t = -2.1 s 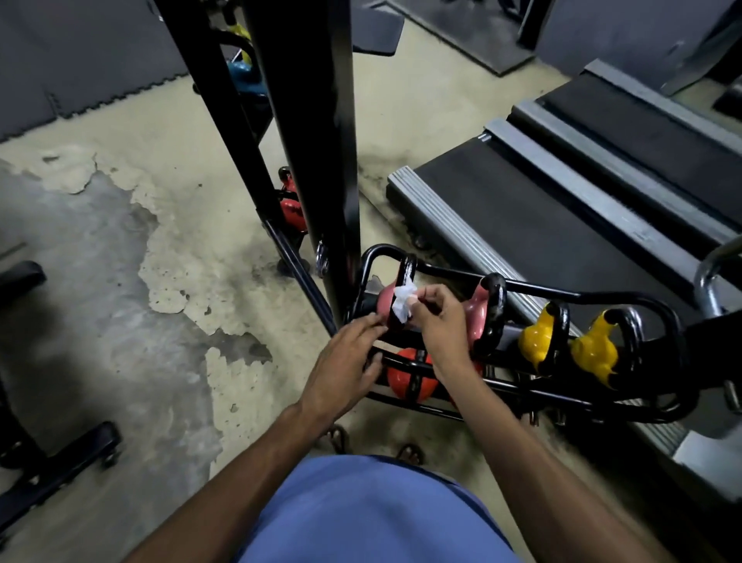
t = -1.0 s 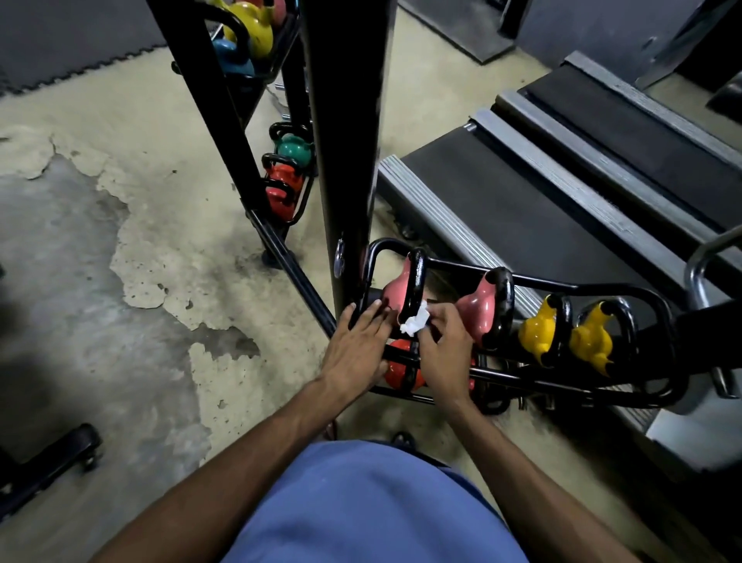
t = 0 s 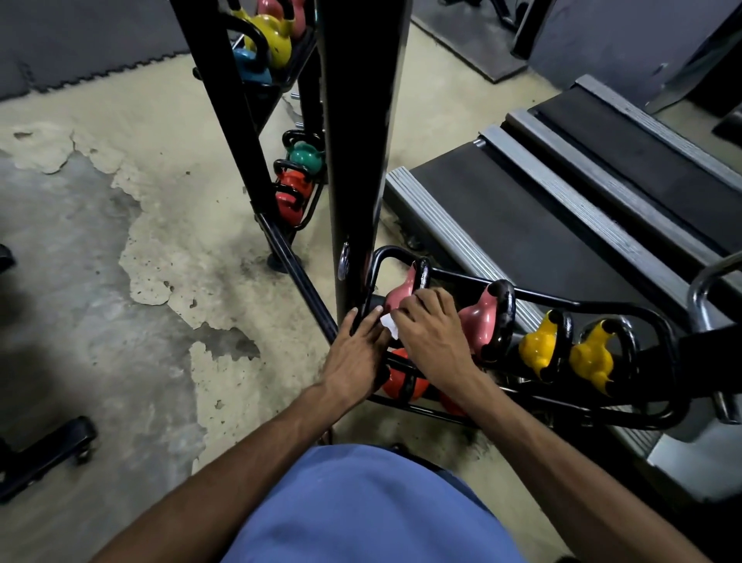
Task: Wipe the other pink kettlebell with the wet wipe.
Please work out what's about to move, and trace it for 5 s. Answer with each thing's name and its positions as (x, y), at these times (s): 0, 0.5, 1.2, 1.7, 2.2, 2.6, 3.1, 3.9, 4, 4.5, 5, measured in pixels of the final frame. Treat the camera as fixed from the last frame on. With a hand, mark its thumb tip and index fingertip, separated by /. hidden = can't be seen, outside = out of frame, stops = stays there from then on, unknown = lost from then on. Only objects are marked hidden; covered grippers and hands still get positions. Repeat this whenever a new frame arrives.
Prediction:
white wet wipe: (391, 325) (415, 334) (421, 276) (454, 298) (496, 278) (489, 298) (501, 292) (490, 285) (489, 284) (510, 290) (497, 293)
left hand: (384, 360)/(388, 326) (389, 363)/(394, 313) (407, 347)/(419, 294) (431, 332)/(439, 283) (482, 356)/(514, 316) (479, 353)/(513, 316) (496, 352)/(513, 315) (493, 348)/(515, 315) (488, 350)/(514, 319) (488, 359)/(510, 307) (496, 356)/(497, 331)
right hand: (404, 317)/(402, 316) (426, 331)/(424, 328) (424, 281)/(420, 278) (464, 291)/(463, 290) (515, 272)/(512, 280) (496, 280)/(497, 284) (505, 296)/(492, 294) (495, 272)/(492, 277) (506, 274)/(511, 275) (519, 291)/(514, 294) (491, 301)/(492, 304)

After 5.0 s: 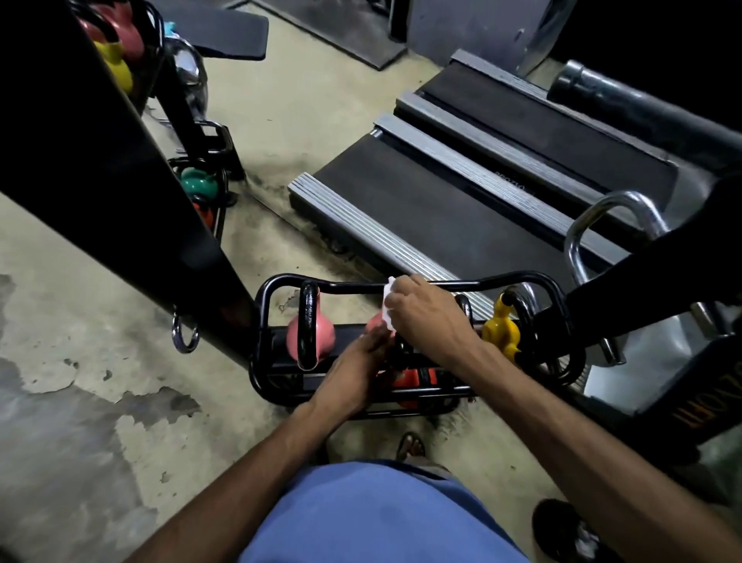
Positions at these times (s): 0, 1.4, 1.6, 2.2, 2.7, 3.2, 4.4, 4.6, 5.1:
white wet wipe: (388, 302) (392, 313) (395, 311) (394, 332) (386, 315) (388, 307) (394, 328) (399, 333) (411, 346)
left hand: (405, 363)/(403, 336) (391, 372)/(386, 352) (393, 373)/(393, 339) (399, 374)/(394, 345) (394, 376)/(382, 365) (392, 378)/(394, 349) (389, 371)/(396, 331) (387, 372)/(386, 332) (394, 372)/(390, 332)
right hand: (383, 313)/(389, 313) (409, 306)/(392, 309) (410, 309)/(401, 315) (391, 342)/(392, 339) (408, 315)/(389, 313) (386, 344)/(384, 336) (394, 348)/(394, 339) (381, 346)/(396, 346) (417, 335)/(413, 328)

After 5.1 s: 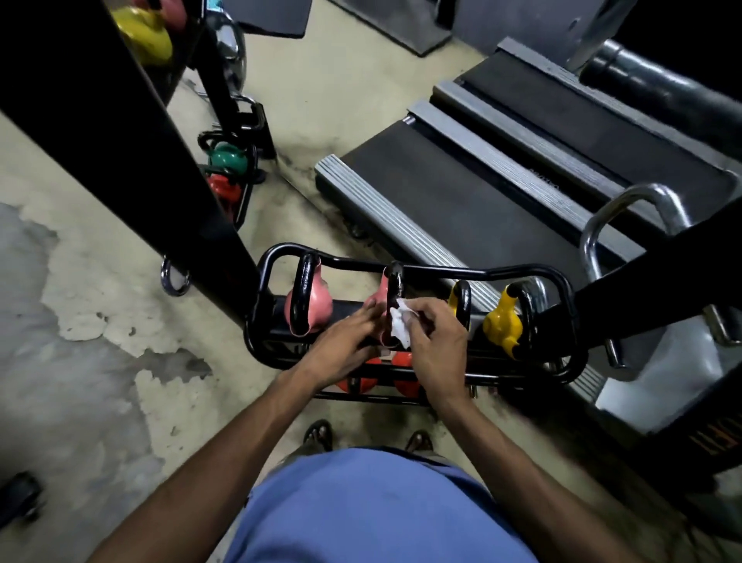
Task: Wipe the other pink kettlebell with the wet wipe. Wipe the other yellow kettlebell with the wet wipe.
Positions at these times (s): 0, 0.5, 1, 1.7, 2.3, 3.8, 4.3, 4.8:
white wet wipe: (401, 322) (401, 322) (382, 323) (395, 338) (406, 295) (408, 296) (488, 277) (451, 294)
left hand: (385, 348)/(387, 310) (384, 349)/(393, 328) (380, 346)/(391, 304) (379, 345)/(391, 311) (388, 348)/(395, 313) (388, 353)/(395, 312) (448, 344)/(451, 301) (471, 343)/(456, 341)
right hand: (409, 312)/(405, 305) (407, 323)/(393, 312) (391, 334)/(387, 323) (402, 341)/(401, 342) (410, 292)/(407, 290) (405, 295)/(406, 299) (485, 273)/(488, 277) (463, 284)/(462, 290)

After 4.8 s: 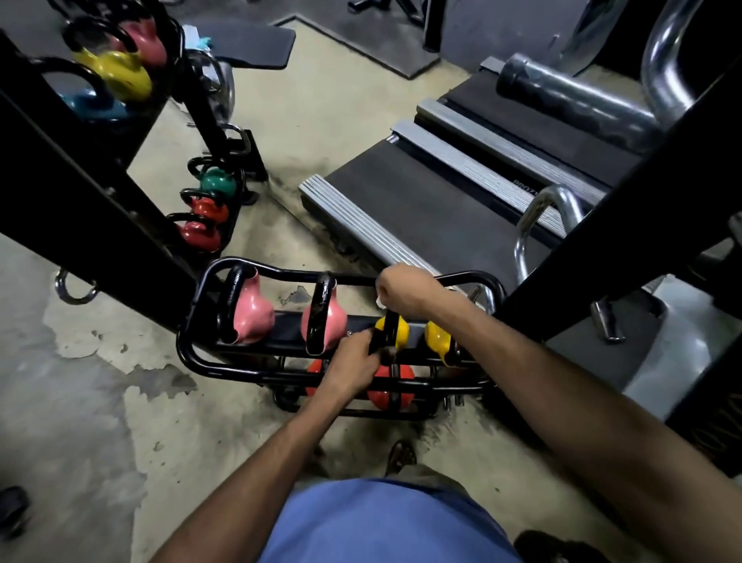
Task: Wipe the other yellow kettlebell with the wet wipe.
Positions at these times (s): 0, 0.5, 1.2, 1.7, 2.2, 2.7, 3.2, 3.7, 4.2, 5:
white wet wipe: (380, 302) (384, 306) (387, 286) (389, 285) (390, 290) (390, 290) (386, 299) (387, 303) (382, 308) (375, 315)
left hand: (394, 349)/(386, 348) (395, 348)/(390, 345) (394, 349)/(383, 347) (383, 361)/(399, 317) (382, 363)/(400, 319) (379, 363)/(395, 327) (376, 364)/(378, 319) (387, 364)/(389, 349) stops
right hand: (391, 292)/(392, 298) (396, 307)/(389, 306) (393, 285)/(397, 291) (392, 285)/(392, 287) (390, 291)/(393, 292) (389, 289)/(394, 290) (392, 300)/(393, 299) (385, 302)/(386, 302) (374, 309)/(371, 306) (376, 312)/(380, 309)

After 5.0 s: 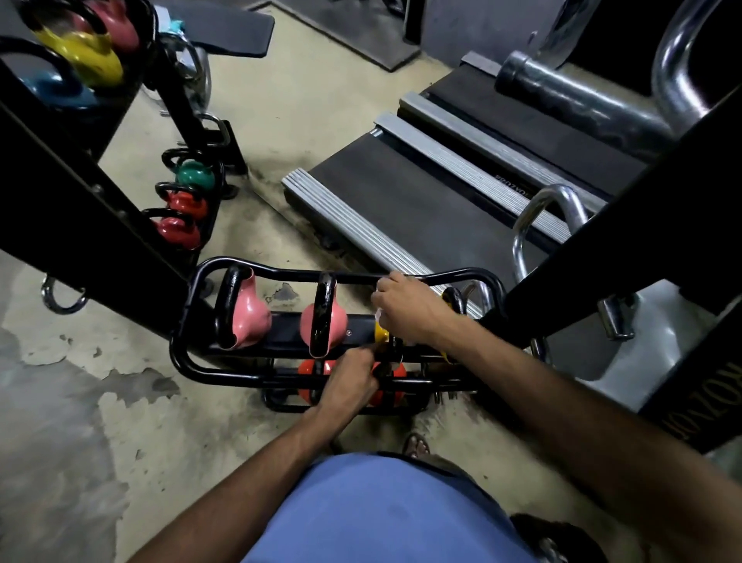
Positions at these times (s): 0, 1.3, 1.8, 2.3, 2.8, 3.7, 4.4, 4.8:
white wet wipe: (378, 315) (404, 315) (373, 341) (400, 329) (396, 339) (401, 345) (392, 351) (386, 354)
left hand: (390, 364)/(392, 347) (386, 362)/(394, 354) (380, 361)/(387, 362) (385, 362)/(393, 351) (388, 311)/(396, 298) (397, 325)/(408, 299) (392, 324)/(407, 294) (400, 331)/(405, 293)
right hand: (380, 312)/(383, 308) (404, 316)/(402, 320) (372, 337)/(386, 335) (404, 335)/(394, 324) (398, 345)/(396, 333) (405, 348)/(389, 338) (389, 361)/(384, 348) (399, 370)/(394, 355)

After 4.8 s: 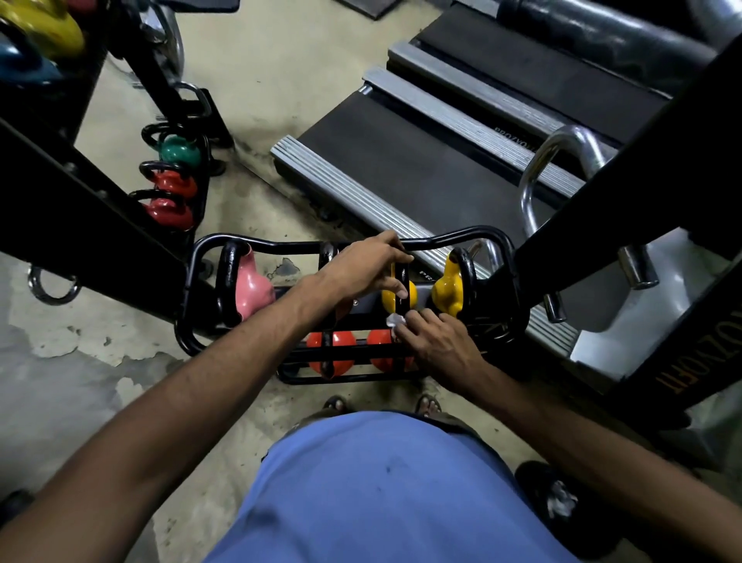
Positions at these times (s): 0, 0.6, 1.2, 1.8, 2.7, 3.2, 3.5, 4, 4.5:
white wet wipe: (395, 322) (407, 327) (416, 298) (450, 248) (448, 249) (440, 260) (449, 274) (447, 252) hidden
left hand: (408, 297)/(410, 257) (408, 297)/(409, 256) (407, 304)/(411, 260) (477, 315)/(457, 301) (473, 302)/(462, 302) (471, 306)/(459, 313) (471, 306)/(457, 313) (477, 306)/(460, 305) (475, 302)/(462, 300)
right hand: (410, 337)/(403, 322) (407, 324)/(410, 324) (420, 302)/(414, 305) (458, 246)/(463, 251) (451, 248)/(460, 253) (452, 249)/(449, 249) (466, 272)/(447, 269) (456, 271)/(453, 268) (451, 246)/(444, 246)

